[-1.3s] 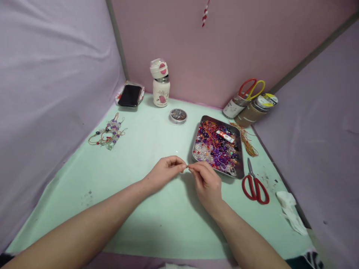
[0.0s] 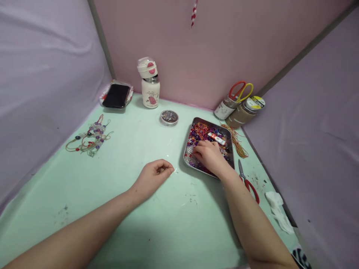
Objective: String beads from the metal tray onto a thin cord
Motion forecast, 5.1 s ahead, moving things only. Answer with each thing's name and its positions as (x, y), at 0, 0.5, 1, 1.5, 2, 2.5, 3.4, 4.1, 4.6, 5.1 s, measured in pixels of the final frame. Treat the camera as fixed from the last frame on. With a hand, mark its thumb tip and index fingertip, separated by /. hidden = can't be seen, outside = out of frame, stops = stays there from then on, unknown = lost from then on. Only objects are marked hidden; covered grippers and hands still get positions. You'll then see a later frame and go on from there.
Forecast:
thin clear beading cord: (175, 170) (175, 170) (174, 168) (176, 173) (176, 173) (176, 173) (179, 177) (178, 175) stops
small clear bead: hidden hidden (185, 170) (179, 173) (178, 174) (178, 174) (180, 178) hidden hidden hidden
left hand: (173, 169)/(172, 172) (173, 169)/(172, 172) (173, 167)/(172, 170) (173, 172)/(175, 176) (172, 172)/(174, 175) (173, 174)/(175, 177) (172, 163)/(180, 175) (177, 173)/(176, 176) (175, 170)/(174, 173) (175, 170)/(174, 173)
right hand: (196, 152)/(195, 156) (196, 151)/(196, 154) (189, 171)/(186, 171) (184, 173)/(181, 173) (182, 173)/(180, 174) (181, 175)/(180, 174) (185, 180)/(180, 178) (209, 158)/(205, 158) (200, 150)/(197, 154) (197, 152)/(195, 156)

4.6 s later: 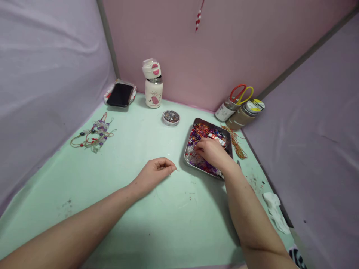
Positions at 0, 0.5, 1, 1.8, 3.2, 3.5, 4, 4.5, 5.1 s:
thin clear beading cord: (177, 170) (177, 170) (177, 170) (177, 170) (177, 173) (177, 174) (177, 174) (180, 175) (180, 179)
left hand: (176, 168)/(175, 171) (176, 168)/(175, 171) (176, 168)/(175, 171) (175, 169)/(175, 171) (173, 172)/(176, 175) (174, 172)/(176, 176) (174, 173)/(176, 176) (178, 174)/(179, 177) (177, 165)/(180, 178)
right hand: (201, 150)/(197, 153) (198, 151)/(196, 155) (196, 153)/(194, 155) (182, 174)/(183, 172) (181, 174)/(184, 172) (181, 175)/(185, 172) (181, 175)/(184, 172) (185, 176)/(183, 175) (189, 181)/(184, 183)

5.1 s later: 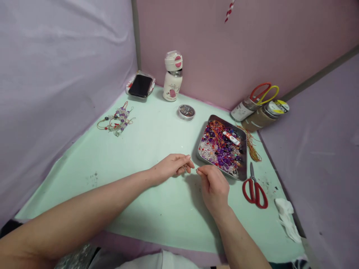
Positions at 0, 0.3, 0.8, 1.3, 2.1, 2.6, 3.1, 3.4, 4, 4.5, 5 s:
thin clear beading cord: (194, 169) (193, 169) (196, 169) (190, 160) (188, 158) (189, 159) (190, 158) (189, 159) stops
small clear bead: hidden hidden hidden hidden hidden (218, 146) (205, 155) (192, 159) stops
left hand: (192, 156)/(193, 168) (192, 157)/(193, 169) (195, 168)/(193, 170) (188, 158)/(187, 162) (185, 154)/(185, 158) (186, 156)/(186, 160) (187, 155)/(187, 159) (187, 157)/(187, 161) stops
right hand: (202, 172)/(197, 173) (203, 172)/(198, 174) (203, 170)/(200, 174) (220, 150)/(217, 153) (213, 150)/(211, 152) (220, 147)/(218, 147) (210, 156)/(210, 153) (197, 161)/(197, 159) stops

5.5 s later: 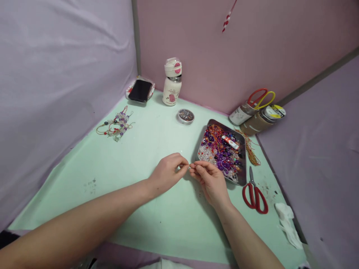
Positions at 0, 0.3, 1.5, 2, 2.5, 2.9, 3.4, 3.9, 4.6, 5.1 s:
thin clear beading cord: (188, 167) (188, 167) (194, 168) (189, 159) (175, 161) (184, 159) (183, 163) (189, 165) (193, 167) (193, 167)
left hand: (186, 166)/(187, 169) (186, 166)/(188, 169) (193, 169)/(193, 171) (183, 150)/(181, 151) (171, 140)/(170, 140) (168, 138)/(167, 138) (174, 144)/(173, 144) (177, 146)/(175, 147) (191, 160)/(189, 162) (192, 161)/(190, 163)
right hand: (197, 165)/(196, 163) (196, 166)/(195, 164) (202, 167)/(197, 165) (204, 174)/(200, 169) (180, 184)/(176, 185) (209, 182)/(207, 185) (191, 175)/(190, 171) (202, 172)/(197, 168) (209, 167)/(206, 167) (210, 167)/(207, 169)

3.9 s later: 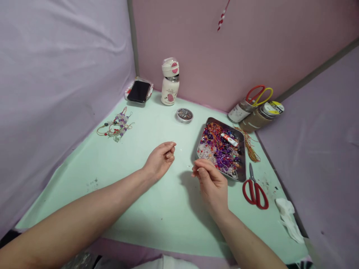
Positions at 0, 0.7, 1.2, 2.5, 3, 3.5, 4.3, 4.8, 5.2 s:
thin clear beading cord: (188, 162) (192, 164) (192, 164) (193, 165) (193, 166) (195, 170) (196, 167) stops
left hand: (176, 144)/(174, 146) (189, 157)/(189, 160) (191, 158)/(189, 161) (191, 162)/(191, 164) (192, 163)/(191, 165) (194, 169)/(193, 170) (196, 170)/(195, 166) (193, 161)/(194, 162) (191, 157)/(189, 160)
right hand: (201, 169)/(196, 165) (208, 163)/(204, 163) (209, 163)/(206, 166) (206, 165)/(204, 168) (204, 166)/(202, 169) (202, 169)/(201, 172) (203, 165)/(201, 168) (205, 164)/(201, 165) (204, 166)/(201, 169)

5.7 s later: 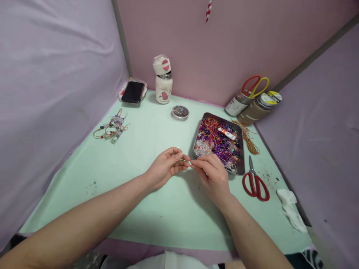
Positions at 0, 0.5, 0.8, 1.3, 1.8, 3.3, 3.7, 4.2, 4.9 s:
thin clear beading cord: (189, 163) (190, 161) (191, 167) (187, 172) (186, 176) (177, 168) (175, 170) (188, 160) (195, 165)
left hand: (184, 153)/(182, 156) (185, 154)/(183, 157) (190, 164)/(185, 155) (191, 167)/(189, 157) (193, 169)/(191, 157) (177, 145)/(170, 134) (171, 140)/(165, 133) (187, 157)/(180, 144) (196, 169)/(196, 168)
right hand: (195, 165)/(190, 165) (200, 162)/(197, 165) (197, 164)/(194, 167) (193, 166)/(191, 168) (195, 165)/(189, 163) (179, 173)/(178, 174) (176, 174)/(177, 172) (194, 161)/(189, 157) (197, 160)/(195, 165)

